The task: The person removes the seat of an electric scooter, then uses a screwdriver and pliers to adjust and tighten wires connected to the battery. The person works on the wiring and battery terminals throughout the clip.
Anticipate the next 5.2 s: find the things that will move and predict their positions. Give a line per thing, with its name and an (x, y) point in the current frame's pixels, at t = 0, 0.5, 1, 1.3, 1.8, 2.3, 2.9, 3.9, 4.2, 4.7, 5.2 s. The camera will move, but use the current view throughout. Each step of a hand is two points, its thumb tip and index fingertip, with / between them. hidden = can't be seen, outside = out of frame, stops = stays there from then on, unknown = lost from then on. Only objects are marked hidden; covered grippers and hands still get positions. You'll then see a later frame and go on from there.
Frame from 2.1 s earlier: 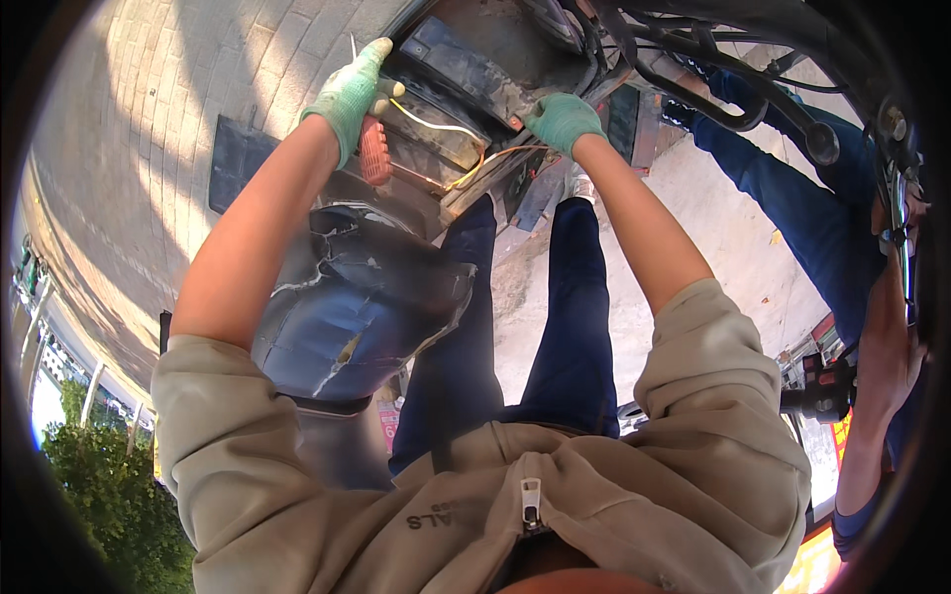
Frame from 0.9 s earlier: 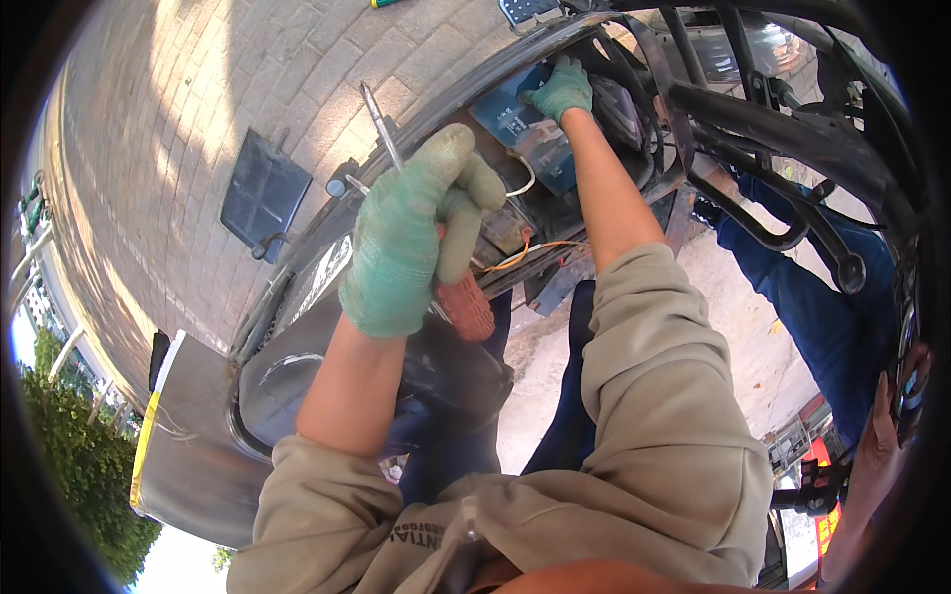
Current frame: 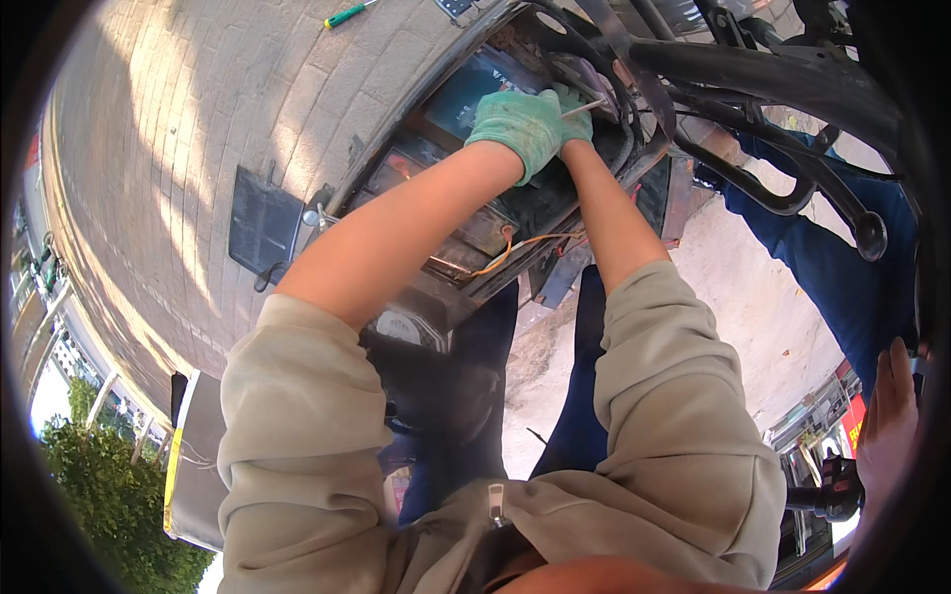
red-handled screwdriver: (556, 117) (502, 97) (500, 129) (514, 86) (505, 104) (505, 102) (441, 258) (523, 337) (540, 369) (536, 381) (528, 376)
teal A+ battery with dark top: (483, 101) (493, 146) (487, 142) (494, 150) (495, 147) (493, 155) (476, 142) (495, 170) (500, 169) stops
white jumper wire with yellow ends: (481, 198) (481, 198) (481, 198) (481, 198) (481, 198) (481, 198) (421, 234) (469, 205) stops
left hand: (542, 127)/(533, 118) (495, 99)/(489, 92) (494, 135)/(489, 130) (514, 93)/(500, 83) (499, 101)/(489, 90) (498, 100)/(494, 87) (439, 300)/(423, 291) (511, 342)/(502, 321) (524, 371)/(513, 344) (525, 385)/(510, 352) (521, 383)/(512, 348)
right hand: (524, 110)/(548, 87) (502, 141)/(534, 113) (521, 96)/(525, 92) (499, 118)/(523, 98) (523, 102)/(534, 99) (516, 93)/(521, 94) (485, 146)/(526, 124) (513, 144)/(533, 151) (520, 139)/(535, 150) (514, 140)/(539, 151) (520, 146)/(539, 152)

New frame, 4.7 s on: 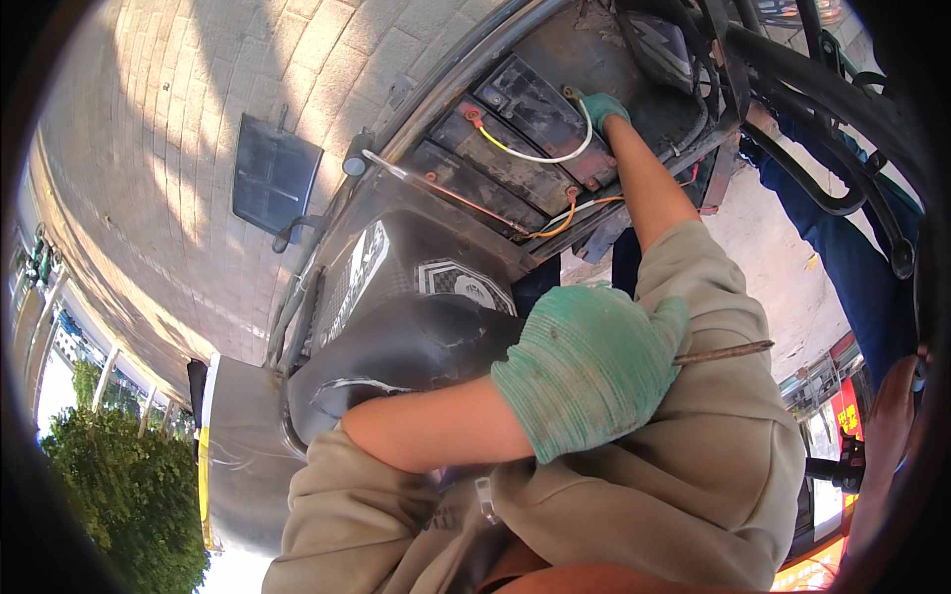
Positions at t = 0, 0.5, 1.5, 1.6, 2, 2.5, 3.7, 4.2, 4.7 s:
red-handled screwdriver: (666, 361) (662, 358) (663, 377) (663, 366) (622, 209) (551, 86) (506, 69) (502, 63) (509, 91)
left hand: (653, 365)/(640, 331) (654, 364)/(645, 329) (654, 361)/(648, 338) (651, 355)/(644, 332) (631, 214)/(604, 205) (539, 102)/(532, 95) (504, 77)/(499, 61) (495, 75)/(496, 44) (487, 93)/(517, 55)
right hand: (568, 90)/(588, 103) (573, 96)/(589, 104) (574, 92)/(585, 103) (575, 92)/(587, 103) (600, 156)/(599, 133) (593, 181)/(595, 136) (584, 180)/(575, 110) (585, 178)/(576, 111) (595, 162)/(599, 107)

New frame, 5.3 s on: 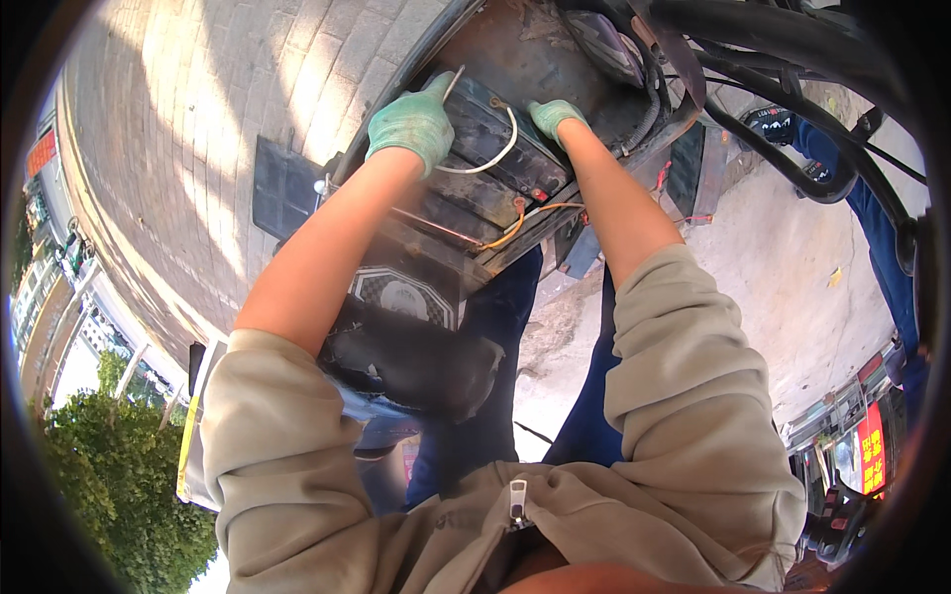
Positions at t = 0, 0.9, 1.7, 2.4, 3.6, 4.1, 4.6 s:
red-handled screwdriver: (441, 102) (433, 101) (671, 372) (642, 425) (629, 424) (601, 442) (607, 444)
teal A+ battery with dark top: (495, 141) (493, 140) (487, 113) (504, 108) (521, 119) (518, 126) (516, 134)
left hand: (425, 121)/(446, 75) (426, 119)/(423, 72) (628, 393)/(643, 353) (607, 430)/(641, 381) (603, 433)/(638, 394) (595, 422)/(632, 364) (592, 420)/(627, 358)
right hand: (530, 102)/(548, 111) (540, 151)/(545, 136) (514, 164)/(524, 103) (495, 147)/(523, 70) (559, 111)/(569, 112) (541, 109)/(562, 113) (557, 100)/(569, 111)

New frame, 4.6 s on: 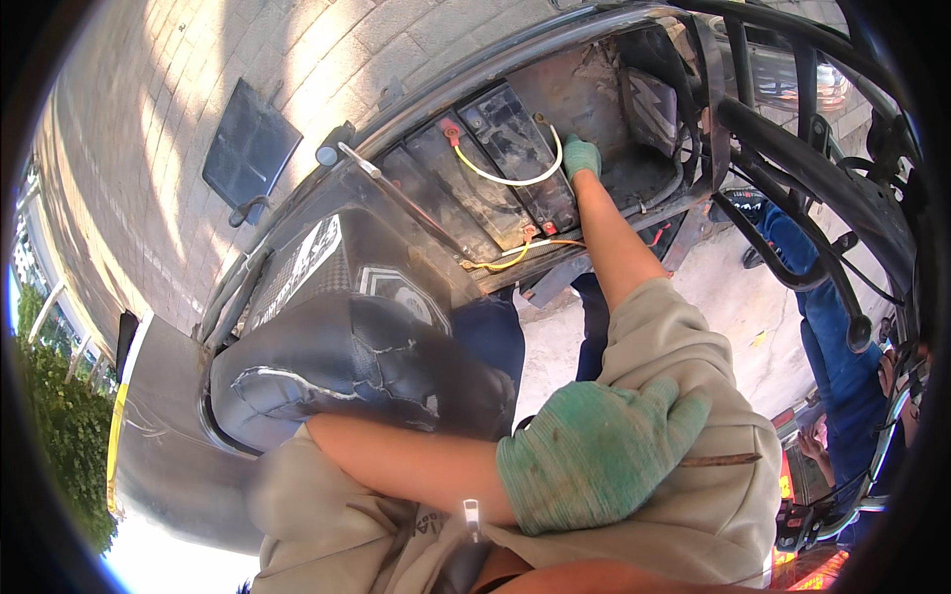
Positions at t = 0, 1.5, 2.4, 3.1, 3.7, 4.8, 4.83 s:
red-handled screwdriver: (667, 463) (688, 438) (683, 451) (673, 430) (657, 437) (600, 249) (600, 246)
metal T-handle socket wrench: (407, 205) (407, 205) (407, 205) (406, 189) (382, 215) (401, 231) (401, 231)
left hand: (650, 446)/(686, 396) (668, 429)/(699, 378) (655, 466)/(685, 425) (661, 445)/(679, 420) (656, 445)/(672, 429) (619, 230)/(616, 253) (613, 226)/(613, 250)
right hand: (570, 136)/(573, 148) (553, 129)/(554, 144) (566, 137)/(569, 146) (441, 236)/(444, 223) (432, 255)/(433, 248) (606, 304)/(610, 282) (604, 301)/(609, 280)

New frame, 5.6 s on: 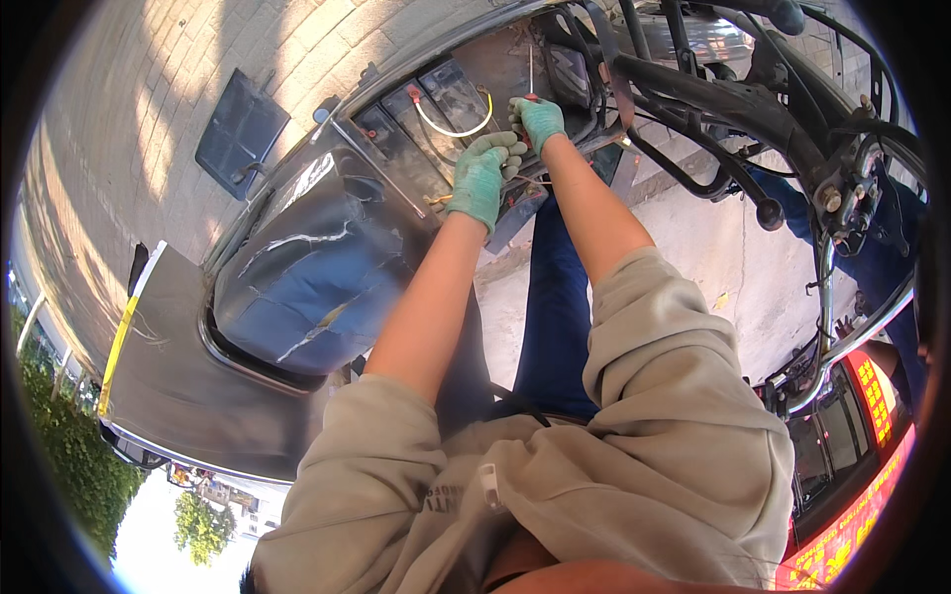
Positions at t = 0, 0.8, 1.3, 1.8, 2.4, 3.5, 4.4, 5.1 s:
red-handled screwdriver: (530, 94) (477, 87) (489, 100) (524, 99) (530, 104) (528, 100) (492, 107) (473, 100)
white jumper wire with yellow ends: (456, 135) (457, 130) (433, 133) (436, 143) (451, 150) (449, 150) (422, 117) (425, 119)
left hand: (504, 149)/(513, 137) (432, 101)/(429, 99) (469, 108)/(465, 100) (475, 128)/(478, 125) (506, 139)/(500, 140) (503, 124)/(497, 123) (450, 100)/(452, 104) (450, 97)/(452, 102)
right hand: (511, 100)/(509, 104) (448, 96)/(451, 93) (480, 116)/(482, 107) (503, 110)/(505, 109) (506, 116)/(506, 111) (505, 116)/(508, 111) (506, 119)/(502, 102) (482, 105)/(480, 95)

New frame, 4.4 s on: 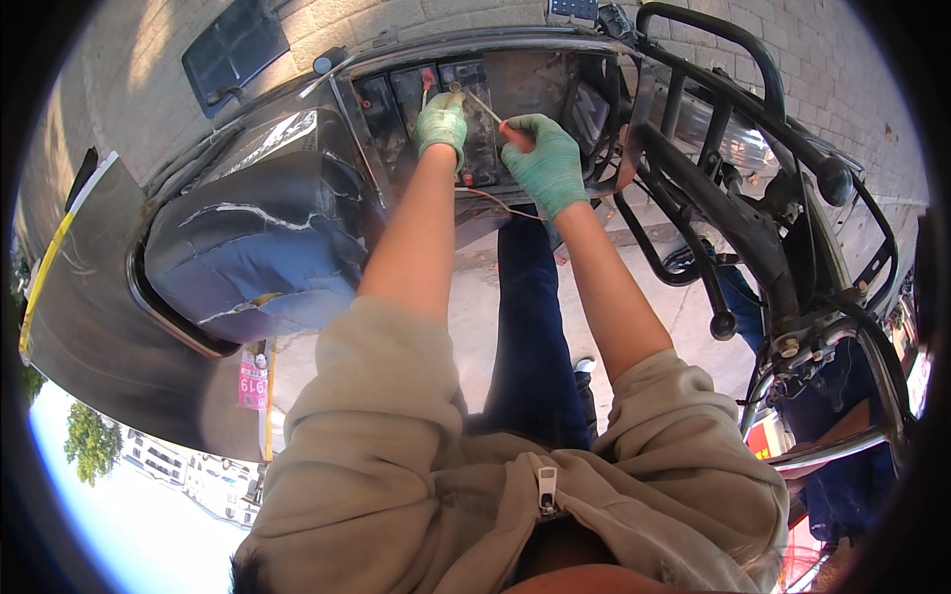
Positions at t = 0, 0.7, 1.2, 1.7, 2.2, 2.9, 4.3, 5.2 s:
red-handled screwdriver: (502, 125) (487, 111) (492, 107) (490, 101) (493, 101) (472, 109) stops
white jumper wire with yellow ends: (425, 104) (432, 109) (433, 113) (434, 107) (435, 104) hidden hidden (414, 144)
left hand: (459, 96)/(459, 100) (461, 94)/(460, 98) (466, 95)/(463, 98) (463, 94)/(457, 100) (462, 96)/(455, 100) (458, 93)/(452, 100) (460, 90)/(458, 89) (258, 157)/(247, 133)
right hand: (511, 143)/(514, 124) (494, 121)/(496, 109) (495, 108)/(496, 109) (492, 102)/(495, 100) (503, 107)/(499, 100) (479, 127)/(475, 115) (470, 116)/(475, 104) (475, 111)/(494, 107)

